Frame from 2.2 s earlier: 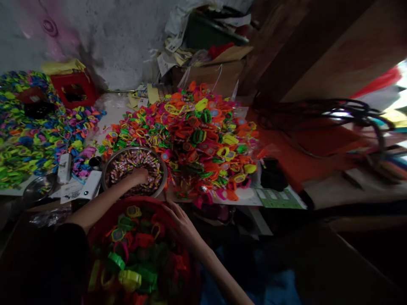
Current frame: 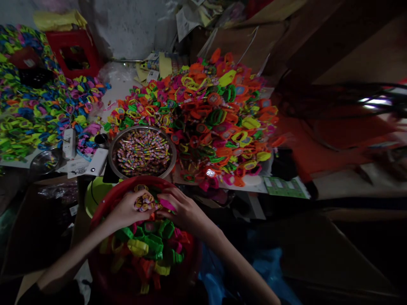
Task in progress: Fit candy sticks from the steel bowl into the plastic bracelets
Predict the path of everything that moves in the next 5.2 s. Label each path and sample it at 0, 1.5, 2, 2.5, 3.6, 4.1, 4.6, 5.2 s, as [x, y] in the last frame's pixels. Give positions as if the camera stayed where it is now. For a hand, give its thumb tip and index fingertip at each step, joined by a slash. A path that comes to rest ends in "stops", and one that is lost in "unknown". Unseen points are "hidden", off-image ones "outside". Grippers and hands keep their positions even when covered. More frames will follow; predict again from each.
bunch of candy sticks: [145, 202] [134, 199] [136, 200] [138, 197] [132, 193] [131, 194] [138, 198] [140, 199]
pink plastic bracelet: [167, 204] [180, 224] hidden hidden hidden hidden hidden hidden
green plastic bracelet: hidden hidden hidden hidden hidden hidden [158, 203] [167, 198]
left hand: [154, 210]/[152, 204] [144, 207]/[142, 197] [144, 209]/[140, 190] [146, 205]/[145, 194] [144, 197]/[139, 196] [142, 198]/[139, 199] [146, 207]/[141, 193] [148, 207]/[143, 194]
right hand: [159, 212]/[155, 197] [183, 222]/[182, 227] [175, 186]/[171, 182] [167, 221]/[158, 219] [151, 220]/[144, 203] [147, 217]/[143, 209] [158, 190]/[155, 200] [158, 203]/[160, 192]

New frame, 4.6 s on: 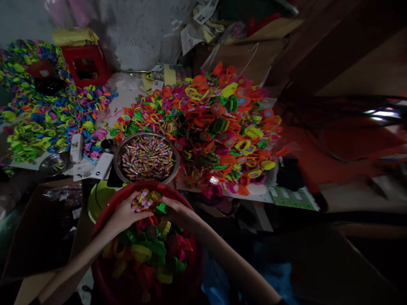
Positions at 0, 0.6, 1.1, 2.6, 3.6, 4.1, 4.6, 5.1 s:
bunch of candy sticks: [142, 202] [144, 203] [147, 206] [150, 213] hidden hidden hidden [145, 222]
green plastic bracelet: [162, 208] [171, 203] [167, 205] [168, 209] [165, 206] [168, 205] [170, 205] [181, 225]
left hand: [150, 212]/[145, 197] [151, 211]/[147, 198] [154, 214]/[148, 202] [150, 215]/[152, 211] [143, 215]/[154, 211] [144, 214]/[155, 211] [144, 215]/[156, 212] [151, 227]/[148, 215]
right hand: [162, 194]/[159, 204] [162, 208]/[163, 197] [165, 209]/[156, 197] [161, 213]/[162, 206] [163, 211]/[162, 208] [163, 210]/[162, 205] [167, 211]/[165, 209] [178, 234]/[177, 235]

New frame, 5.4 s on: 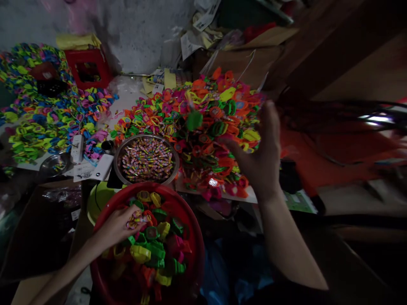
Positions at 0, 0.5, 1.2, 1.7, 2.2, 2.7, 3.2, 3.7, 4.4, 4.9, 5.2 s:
bunch of candy sticks: [137, 222] [136, 217] [140, 216] [149, 228] [144, 219] [143, 218] [144, 221] [142, 222] [138, 221] [135, 221] [136, 216]
yellow plastic bracelet: [155, 199] [160, 200] [167, 202] [163, 209] [159, 214] [169, 206] [169, 208] [170, 213] [171, 221] [186, 210] [218, 91]
left hand: [143, 223]/[140, 217] [139, 219]/[140, 213] [141, 219]/[148, 208] [150, 230]/[159, 222] [152, 221]/[154, 215] [143, 221]/[150, 211] [144, 224]/[151, 214] [141, 223]/[149, 214] [139, 219]/[146, 211] [138, 220]/[147, 203] [135, 219]/[141, 213]
right hand: [224, 141]/[236, 117] [154, 203]/[150, 196] [162, 202]/[159, 200] [162, 207]/[158, 205] [158, 215]/[157, 212] [172, 204]/[165, 198] [162, 217]/[157, 205] [159, 218]/[158, 206] [162, 220]/[155, 212] [179, 222]/[177, 213] [228, 136]/[231, 112]

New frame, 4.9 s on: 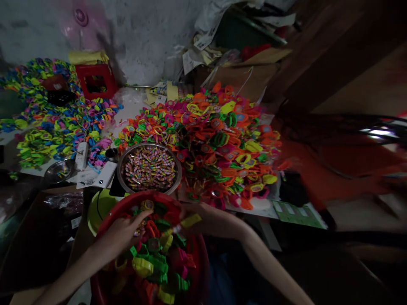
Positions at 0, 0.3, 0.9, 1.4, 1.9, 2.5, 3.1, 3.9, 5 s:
bunch of candy sticks: [137, 230] [138, 225] [134, 221] [137, 227] [144, 233] [144, 229] [151, 229] hidden [129, 234]
yellow plastic bracelet: [190, 221] [220, 107] hidden hidden hidden hidden hidden hidden hidden
green plastic bracelet: hidden hidden hidden [162, 235] [164, 225] [169, 219] [163, 216] hidden [196, 212]
left hand: [141, 230]/[150, 212] [138, 228]/[143, 222] [141, 221]/[145, 210] [143, 227]/[143, 224] [153, 237]/[152, 226] [150, 231]/[146, 227] [139, 232]/[147, 230] [140, 235]/[149, 232] [138, 236]/[137, 230]
right hand: [184, 233]/[181, 224] [232, 148]/[233, 126] [163, 256]/[153, 238] [164, 241]/[155, 230] [165, 232]/[165, 223] [166, 228]/[161, 220] [162, 229]/[154, 217] [160, 232]/[159, 232] [192, 214]/[192, 213]

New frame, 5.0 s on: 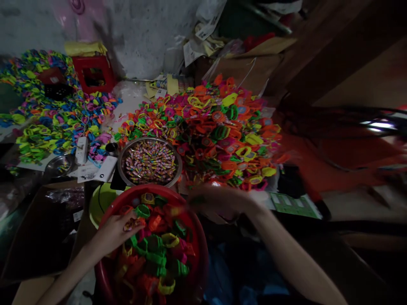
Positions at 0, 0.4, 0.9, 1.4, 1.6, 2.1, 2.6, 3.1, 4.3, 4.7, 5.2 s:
bunch of candy sticks: [131, 225] [132, 223] [136, 224] [146, 220] [147, 220] [146, 220] [148, 219] [149, 220] [133, 211] [131, 208] [135, 212]
green plastic bracelet: [196, 202] [193, 79] hidden hidden hidden hidden hidden hidden hidden hidden hidden
orange plastic bracelet: hidden hidden [170, 209] [169, 208] [169, 210] [166, 211] [163, 210] [162, 216] [198, 207] hidden hidden
left hand: [139, 226]/[138, 220] [137, 224]/[137, 219] [142, 224]/[143, 220] [154, 221]/[153, 219] [156, 221]/[155, 219] [153, 219]/[154, 216] [152, 219]/[153, 216] [160, 223]/[152, 221] [143, 215]/[137, 213] [141, 209]/[141, 210] [143, 212]/[143, 210]
right hand: [192, 203]/[192, 203] [185, 183]/[181, 180] [168, 215]/[164, 203] [164, 219]/[166, 203] [166, 220]/[167, 203] [162, 219]/[157, 209] [163, 219]/[153, 211] [158, 224]/[158, 220] [196, 206]/[192, 205] [169, 199]/[165, 193] [162, 205]/[156, 202]

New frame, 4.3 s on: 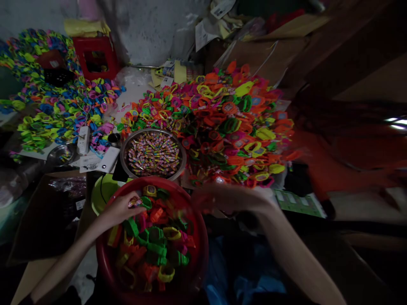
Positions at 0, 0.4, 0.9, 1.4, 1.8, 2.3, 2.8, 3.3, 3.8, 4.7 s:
bunch of candy sticks: [134, 202] [133, 200] [137, 204] [146, 205] [146, 206] hidden hidden hidden [146, 219] [129, 213]
green plastic bracelet: hidden hidden hidden [171, 203] [171, 203] [171, 206] [170, 209] [163, 214] [172, 217] hidden
left hand: [145, 207]/[139, 205] [143, 201]/[142, 202] [145, 204]/[145, 203] [153, 207]/[157, 202] [154, 207]/[158, 202] [148, 209]/[160, 200] [147, 210]/[156, 203] [145, 210]/[154, 203] [146, 220]/[152, 212] [137, 211]/[141, 206]
right hand: [200, 200]/[196, 200] [171, 192]/[167, 186] [164, 198]/[158, 194] [162, 205]/[160, 201] [161, 206]/[162, 197] [162, 207]/[163, 201] [162, 208]/[162, 208] [158, 211]/[160, 212] [165, 226]/[166, 225] [151, 202]/[147, 188]

